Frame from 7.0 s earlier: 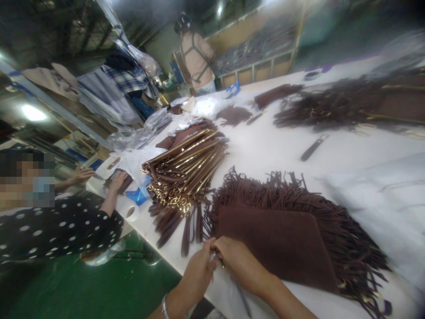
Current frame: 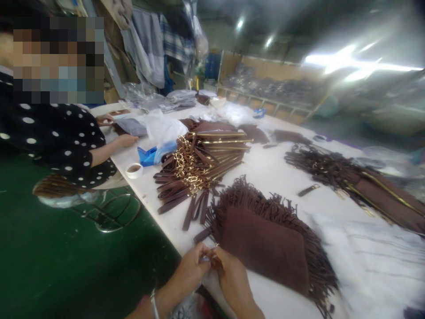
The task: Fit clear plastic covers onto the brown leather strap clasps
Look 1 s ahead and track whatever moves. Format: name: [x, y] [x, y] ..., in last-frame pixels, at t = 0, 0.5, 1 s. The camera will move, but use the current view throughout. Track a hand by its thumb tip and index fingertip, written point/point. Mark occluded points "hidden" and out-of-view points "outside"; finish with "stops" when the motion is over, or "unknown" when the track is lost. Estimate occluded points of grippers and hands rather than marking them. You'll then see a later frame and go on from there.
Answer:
left hand: [207, 266]/[213, 258] [212, 255]/[209, 260] [212, 252]/[209, 256]
right hand: [217, 262]/[209, 263] [219, 261]/[217, 247] [216, 259]/[215, 252]

